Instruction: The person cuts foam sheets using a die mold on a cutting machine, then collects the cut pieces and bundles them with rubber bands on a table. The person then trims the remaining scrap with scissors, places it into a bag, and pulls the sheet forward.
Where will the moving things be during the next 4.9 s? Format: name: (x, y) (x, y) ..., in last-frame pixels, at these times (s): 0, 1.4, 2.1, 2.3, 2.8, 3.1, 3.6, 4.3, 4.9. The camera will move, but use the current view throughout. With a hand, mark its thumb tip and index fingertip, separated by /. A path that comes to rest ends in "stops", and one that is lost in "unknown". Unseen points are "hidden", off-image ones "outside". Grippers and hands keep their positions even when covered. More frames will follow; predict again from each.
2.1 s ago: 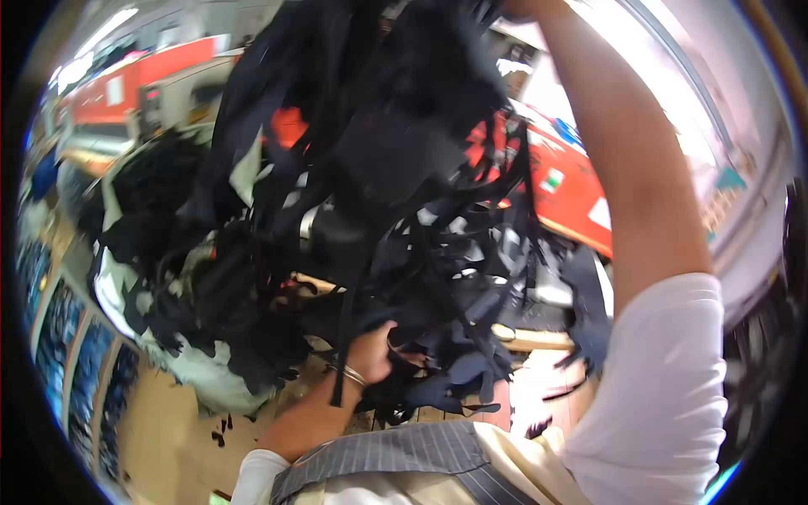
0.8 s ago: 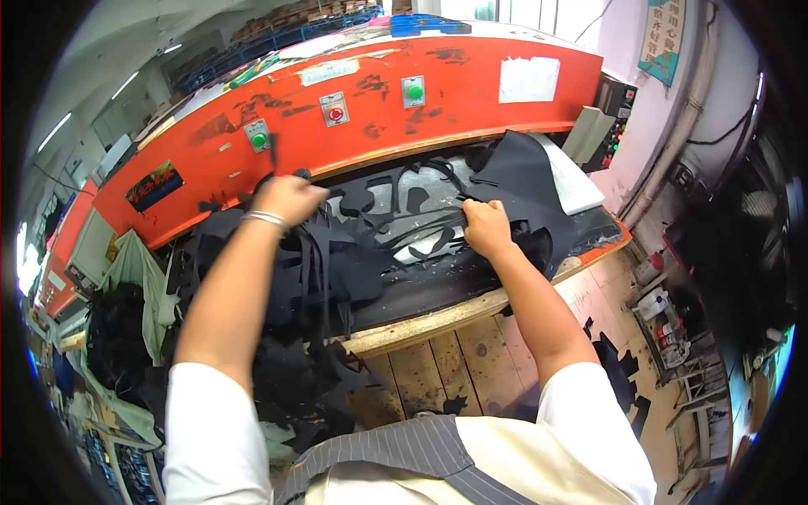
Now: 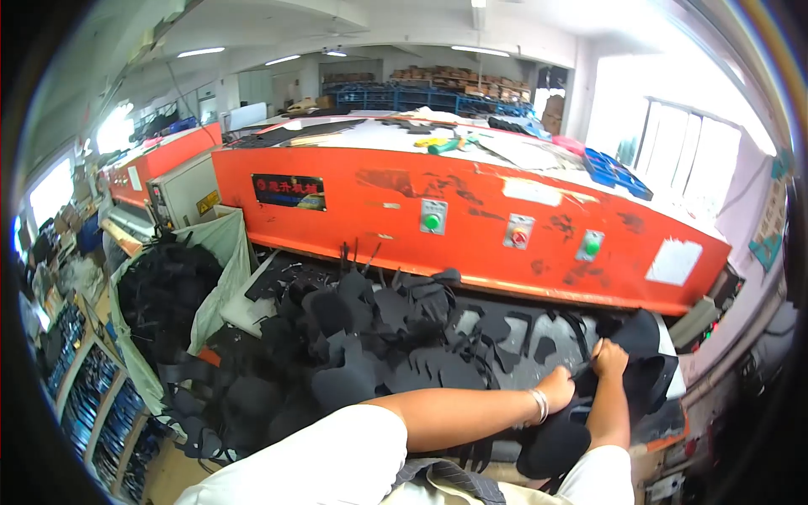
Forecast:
tangled bundle of black foam scrap: (335, 360) (294, 364) (184, 182) (207, 226) (213, 289) (184, 337) (205, 299) (203, 319) (200, 337)
pale green woven sack: (183, 303) (183, 303) (183, 303) (183, 303) (127, 349) (134, 353) (140, 381) (137, 390) (157, 368)
left hand: (571, 382)/(567, 376) (230, 341)/(234, 319) (97, 150)/(99, 135) (140, 254)/(137, 241) (112, 366)/(111, 370) unknown
right hand: (601, 341)/(604, 351) (276, 396)/(271, 367) (90, 134)/(128, 81) (131, 253)/(143, 215) (150, 299)/(161, 285) (123, 364)/(117, 347) (162, 287)/(153, 273) (184, 326)/(174, 317) (160, 258)/(164, 254)

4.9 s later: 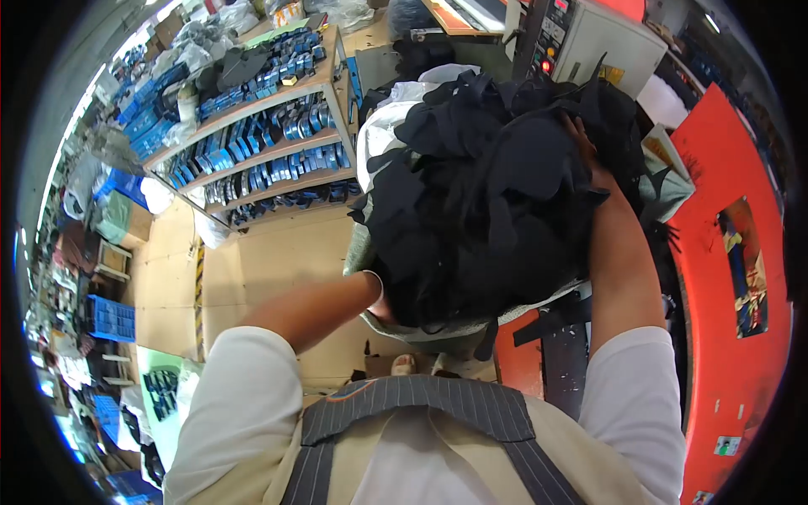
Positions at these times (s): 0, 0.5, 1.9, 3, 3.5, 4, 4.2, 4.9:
tangled bundle of black foam scrap: (492, 202) (500, 199) (522, 219) (500, 173) (565, 168) stops
pale green woven sack: (436, 265) (441, 252) (447, 226) (445, 232) (548, 282) (650, 338) stops
left hand: (422, 285)/(410, 279) (433, 281)/(426, 259) (423, 295)/(397, 274) (203, 197)/(184, 167) unknown
right hand: (563, 114)/(562, 106) (570, 134)/(570, 122) (559, 168)/(556, 120) (397, 205)/(391, 137) unknown

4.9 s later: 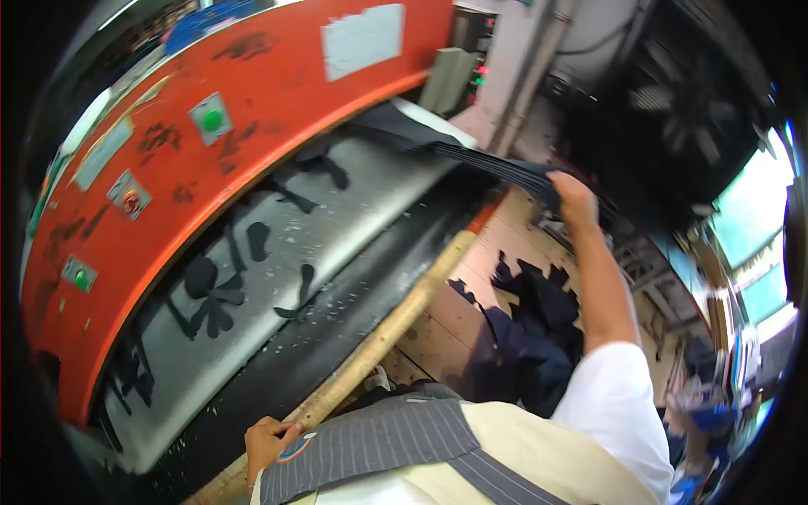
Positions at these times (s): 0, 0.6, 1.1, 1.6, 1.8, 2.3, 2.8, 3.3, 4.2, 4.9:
layered black foam sheet with cut edge: (316, 158) (211, 231) (174, 264) (184, 262) (186, 274) (212, 288) (239, 263) (231, 292) (192, 314) (204, 329)
left hand: (298, 428)/(291, 423) (226, 394)/(232, 397) (128, 341)/(130, 342) (128, 311)/(133, 319) (130, 332)/(136, 345) (142, 377)/(148, 379) (140, 360)/(149, 376) (141, 404)/(151, 409) (116, 400)/(127, 414) (121, 406)/(124, 425)
right hand: (563, 190)/(551, 175) (487, 135)/(488, 137) (338, 127)/(330, 139) (324, 163)/(341, 165) (342, 163)/(353, 168) (398, 145)/(391, 153) (414, 182)/(436, 159) (406, 229)/(410, 219) (364, 169)/(379, 184) (381, 173)/(409, 182)

